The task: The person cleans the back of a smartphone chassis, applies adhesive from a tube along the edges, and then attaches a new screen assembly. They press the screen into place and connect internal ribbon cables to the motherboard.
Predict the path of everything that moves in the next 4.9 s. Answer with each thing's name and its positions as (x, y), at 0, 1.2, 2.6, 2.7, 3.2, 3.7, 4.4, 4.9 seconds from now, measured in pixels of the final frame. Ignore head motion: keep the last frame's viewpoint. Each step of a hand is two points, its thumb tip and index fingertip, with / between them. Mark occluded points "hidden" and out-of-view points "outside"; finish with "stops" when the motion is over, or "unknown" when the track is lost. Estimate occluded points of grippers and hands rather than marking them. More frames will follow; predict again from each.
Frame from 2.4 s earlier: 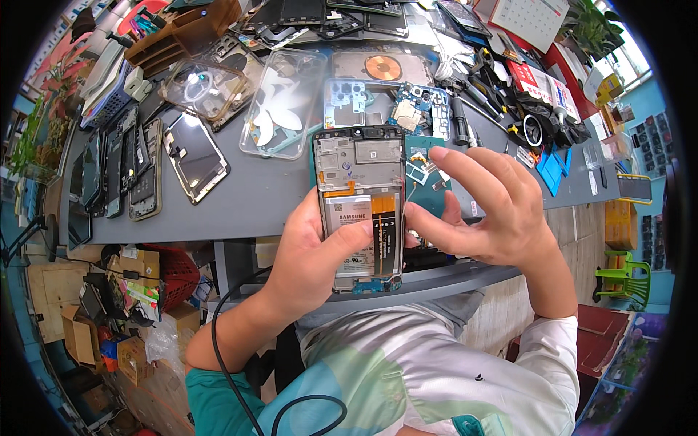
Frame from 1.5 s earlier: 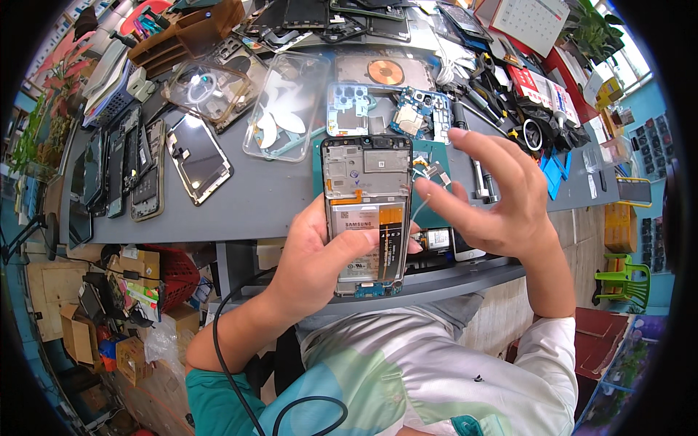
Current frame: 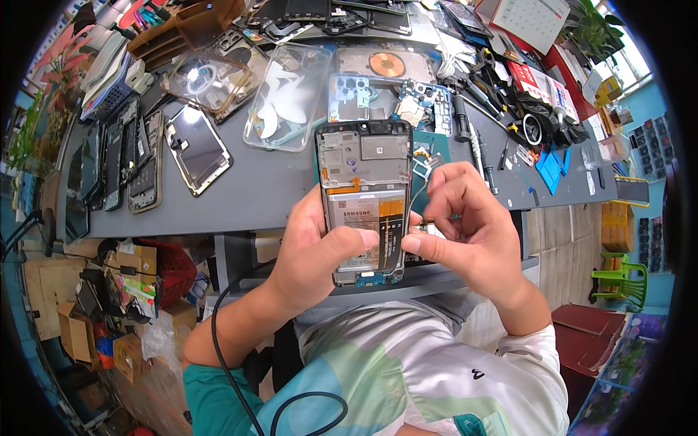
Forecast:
open Samsung phone chassis with battery: (365, 204) (373, 216) (385, 229) stops
blue phone motherboard with cameras: (413, 105) (413, 105) (447, 79) (452, 85) (400, 174) (404, 183) (396, 184) (395, 184)
left hand: (368, 238)/(382, 180) (361, 258)/(396, 197) (385, 252)/(397, 195) stops
right hand: (411, 241)/(424, 215) (422, 209)/(419, 207) (456, 94)/(471, 66) (466, 99)/(479, 68) (429, 180)/(433, 128) (429, 179)/(422, 126) (422, 181)/(419, 141) (418, 185)/(417, 143)

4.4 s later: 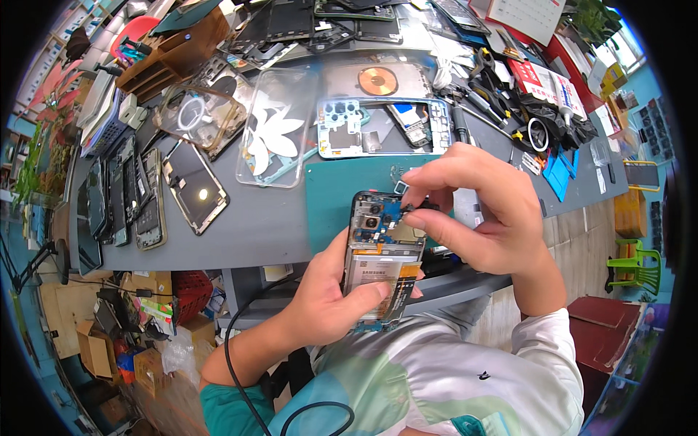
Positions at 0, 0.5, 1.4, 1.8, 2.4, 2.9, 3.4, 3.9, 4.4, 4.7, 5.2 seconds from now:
open Samsung phone chassis with battery: (384, 262) (388, 259) (388, 261) (384, 259) (381, 259) (385, 262) (386, 272) (384, 274) (375, 276) (365, 277) (369, 269)
blue phone motherboard with cameras: (389, 223) (386, 225) (389, 228) (386, 225) (383, 225) (386, 232) (388, 246) (387, 243) (375, 249) (362, 259) (364, 255)
left hand: (381, 286)/(397, 229) (384, 285)/(397, 224) (384, 271)/(399, 227) (377, 263)/(397, 225) (372, 252)/(394, 221) (378, 258)/(397, 227) (393, 267)/(407, 252) (387, 276)/(403, 253) (380, 271)/(396, 249) (373, 280)/(375, 254) (377, 272)/(371, 250)
right hand: (417, 216)/(410, 178) (413, 220)/(408, 182) (417, 211)/(411, 186) (426, 211)/(426, 194) (422, 214)/(434, 194) (421, 219)/(420, 202) (411, 232)/(407, 219) (406, 226)/(403, 219) (431, 249)/(426, 211) (420, 274)/(420, 265) (406, 256)/(406, 249)

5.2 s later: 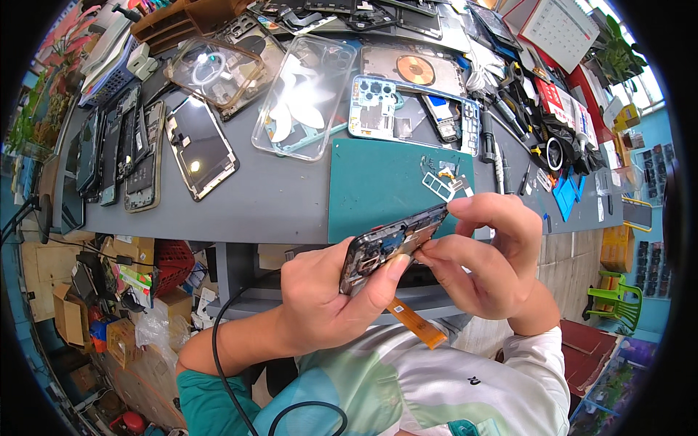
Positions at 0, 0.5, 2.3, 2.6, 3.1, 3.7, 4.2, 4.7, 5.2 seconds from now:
open Samsung phone chassis with battery: (390, 259) (396, 262) (404, 288) (404, 287) (405, 286) (396, 269) (389, 262) stops
blue phone motherboard with cameras: (394, 243) (399, 257) hidden hidden hidden (398, 268) (390, 257) stops
left hand: (400, 264)/(397, 239) (398, 274)/(393, 244) (398, 310)/(410, 255) (399, 308)/(412, 253) (399, 308)/(411, 252) (397, 286)/(395, 253) (396, 272)/(389, 253) stops
right hand: (428, 251)/(436, 243) (424, 249)/(440, 240) (422, 275)/(433, 245) (432, 270)/(434, 246) (432, 269)/(435, 245) (425, 264)/(433, 238) (426, 261)/(435, 247) stops

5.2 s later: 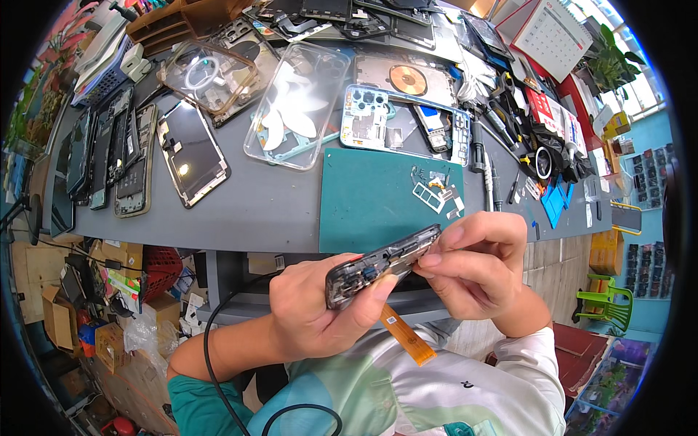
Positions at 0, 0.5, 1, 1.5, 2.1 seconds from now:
right hand: (419, 268)/(422, 261) (424, 268)/(437, 242) (421, 269)/(427, 243) stops

